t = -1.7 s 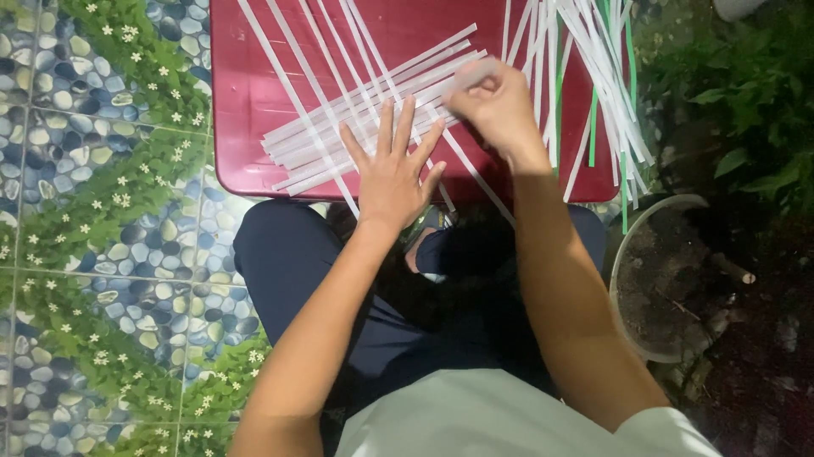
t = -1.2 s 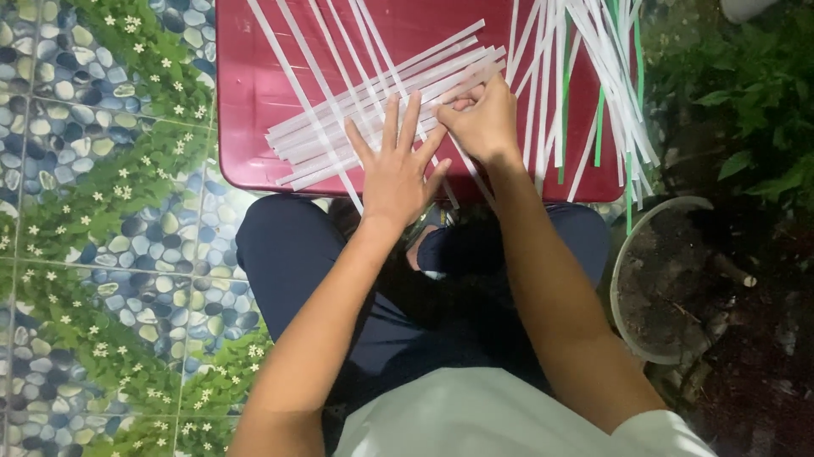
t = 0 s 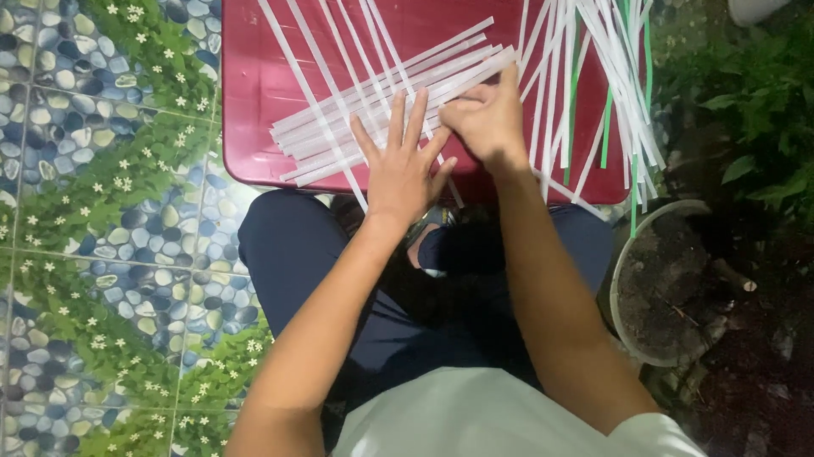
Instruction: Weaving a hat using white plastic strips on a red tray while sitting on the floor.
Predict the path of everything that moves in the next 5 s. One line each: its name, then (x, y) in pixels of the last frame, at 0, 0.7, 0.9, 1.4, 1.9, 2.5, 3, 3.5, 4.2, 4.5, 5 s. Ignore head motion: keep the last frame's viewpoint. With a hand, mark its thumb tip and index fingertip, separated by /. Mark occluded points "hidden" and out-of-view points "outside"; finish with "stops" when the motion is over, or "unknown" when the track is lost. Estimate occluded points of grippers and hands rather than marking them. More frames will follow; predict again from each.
white plastic strip: (521, 168) (513, 177) (512, 182) (495, 179) (488, 177) (488, 181) (490, 181) (490, 182) (490, 180) (490, 180) (498, 185)
left hand: (454, 158)/(452, 118) (456, 160)/(455, 116) (457, 159)/(458, 117) (458, 160)/(458, 116) (458, 160)/(457, 115) (458, 161)/(459, 114) (460, 161)/(455, 108) (459, 159)/(436, 100) (458, 161)/(434, 102) (459, 160)/(435, 101) (465, 154)/(393, 72)
right hand: (444, 109)/(495, 65) (483, 133)/(499, 115) (491, 162)/(496, 159) (485, 157)/(486, 161) (477, 157)/(476, 159) (479, 161)/(479, 164) (481, 162)/(481, 164) (484, 159)/(482, 160) (483, 159)/(482, 160) (482, 160)/(481, 160) (490, 162)/(489, 165)

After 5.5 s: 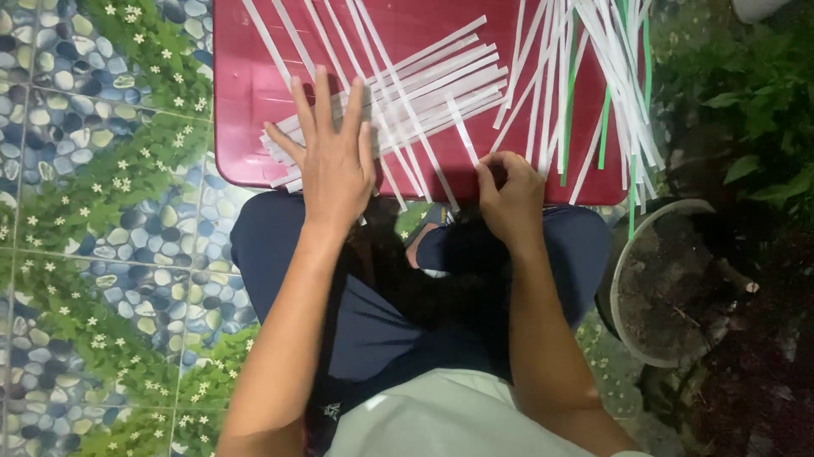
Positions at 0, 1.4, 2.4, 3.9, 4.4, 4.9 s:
white plastic strip: (490, 187) (525, 198) (500, 211) (442, 215) (455, 213) (478, 199)
left hand: (364, 121)/(360, 75) (372, 134)/(363, 85) stops
right hand: (481, 163)/(480, 168) (519, 170)/(528, 171) (463, 180)/(468, 182) (409, 200)/(411, 175) (423, 191)/(406, 193) (442, 163)/(455, 167)

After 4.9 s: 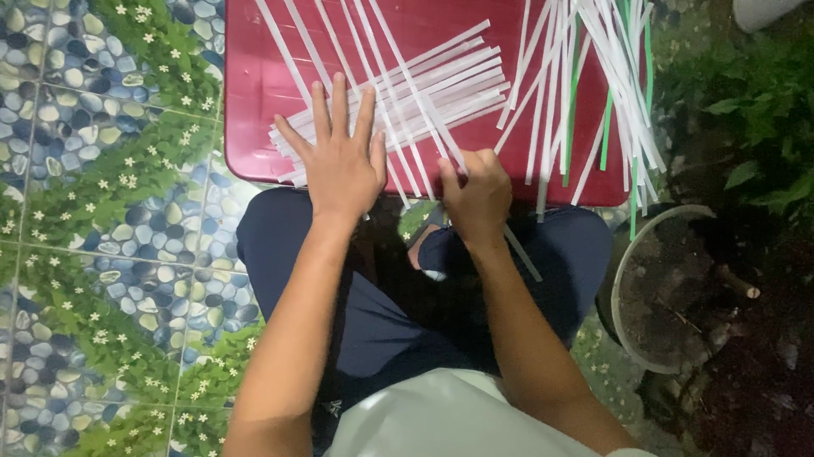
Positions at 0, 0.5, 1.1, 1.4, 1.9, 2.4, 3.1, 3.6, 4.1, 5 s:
white plastic strip: (481, 197) (499, 214) (499, 228) (514, 210) (531, 201) (561, 135) (582, 82) (578, 37) (579, 12) (576, 25)
white plastic strip: (416, 93) (416, 93) (416, 93) (421, 95) (430, 95) (439, 82) (453, 60) (458, 58) (457, 48) (460, 48)
left hand: (380, 130)/(371, 83) (381, 131)/(372, 84) (380, 129)/(372, 82) (381, 130)/(370, 83) (379, 129)/(370, 83) (381, 131)/(378, 83) (413, 134)/(407, 77) (433, 89)/(424, 33) (435, 96)/(430, 44) (437, 100)/(430, 45)
right hand: (445, 161)/(458, 165) (456, 194)/(467, 178) (465, 202)/(468, 197) (487, 193)/(483, 193) (507, 188)/(503, 180) (555, 129)/(543, 128) (578, 73)/(565, 67) (579, 41)/(560, 36) (567, 6)/(568, 12) (548, 31)/(556, 28)

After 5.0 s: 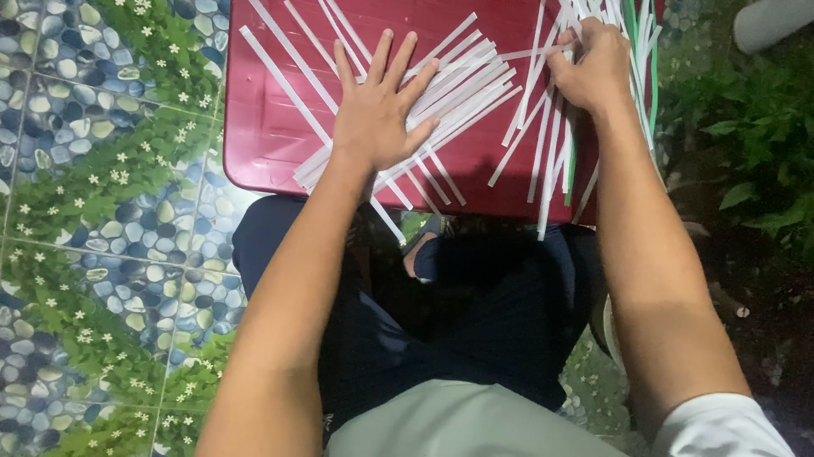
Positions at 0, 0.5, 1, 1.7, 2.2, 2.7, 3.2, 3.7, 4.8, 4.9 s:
woven lattice of white plastic strips: (397, 114) (397, 114) (397, 114) (397, 114) (397, 114) (397, 114) (397, 114) (397, 114) (403, 128) (404, 130)
white plastic strip: (585, 44) (584, 44) (583, 44) (586, 51) (578, 58) (575, 64) (565, 72) (544, 86) (605, 144) (588, 154)
white plastic strip: (468, 62) (456, 63) (448, 67) (449, 70) (446, 73) (443, 78) (443, 77) (461, 77) (571, 101) (571, 101)
left hand: (444, 116)/(440, 59) (444, 115)/(439, 58) (443, 116)/(440, 59) (444, 116)/(439, 59) (444, 116)/(439, 61) (442, 114)/(436, 61) (441, 112)/(439, 59) (440, 108)/(442, 56) (454, 122)/(467, 58) (451, 118)/(472, 70)
right hand: (557, 49)/(566, 47) (546, 49)/(553, 52) (559, 57)/(548, 61) (549, 64)/(547, 70) (546, 72)/(544, 73) (540, 74)/(536, 79) (522, 75)/(534, 67) (523, 92)/(517, 72) (616, 111)/(602, 124) (596, 112)/(585, 128)

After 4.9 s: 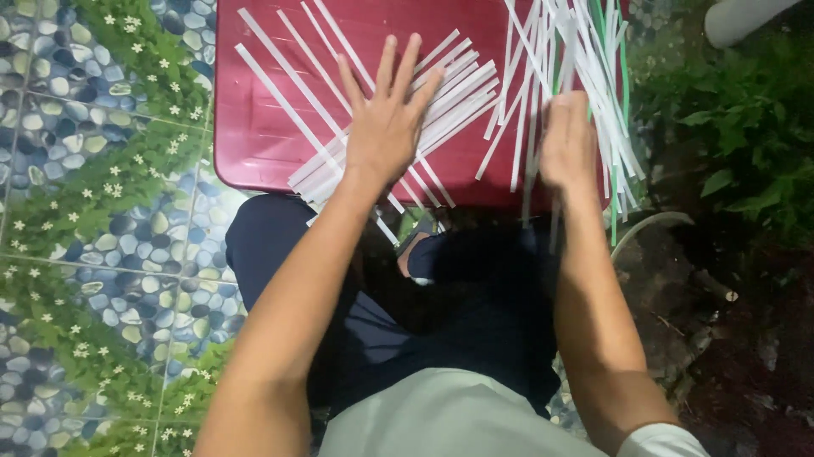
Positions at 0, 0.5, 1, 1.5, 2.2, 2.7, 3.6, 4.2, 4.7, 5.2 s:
white plastic strip: (561, 140) (517, 149) (484, 183) (496, 182) (526, 208) (561, 193) (519, 198) (525, 211) (522, 204) (524, 200)
left hand: (430, 112)/(447, 66) (407, 143)/(446, 116) (409, 150)/(370, 98) (417, 170)/(382, 124) (460, 150)/(421, 92) (448, 161)/(446, 118) (454, 164)/(426, 114) (434, 163)/(406, 115) (439, 170)/(404, 113) (437, 169)/(424, 121)
right hand: (565, 99)/(557, 116) (512, 112)/(494, 108) (440, 159)/(442, 136) (464, 136)/(450, 135) (487, 151)/(476, 123) (512, 125)/(499, 109) (480, 139)/(468, 131) (487, 157)/(472, 146) (483, 142)/(471, 136) (486, 136)/(472, 130)

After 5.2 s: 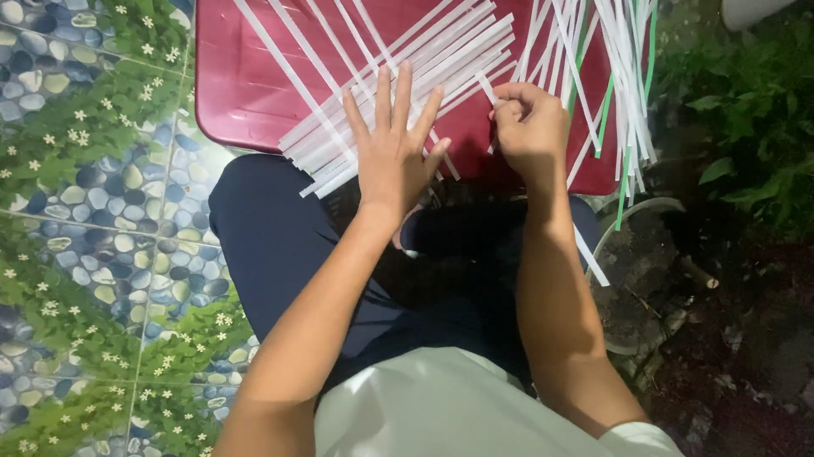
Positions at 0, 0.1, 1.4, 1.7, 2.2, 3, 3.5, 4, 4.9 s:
white plastic strip: (542, 179) (537, 177) (518, 169) (512, 167) (515, 168) (507, 166) (494, 159) (493, 158) (488, 155)
left hand: (450, 138)/(442, 83) (450, 137)/(442, 81) (453, 135)/(417, 73) (454, 135)/(419, 72) (456, 136)/(406, 69) stops
right hand: (508, 105)/(492, 97) (508, 108)/(491, 97) (480, 102)/(469, 92) (473, 105)/(458, 99) (470, 100)/(453, 103) (469, 126)/(466, 118) (455, 124)/(451, 112) (456, 122)/(455, 110) (448, 121)/(447, 108)

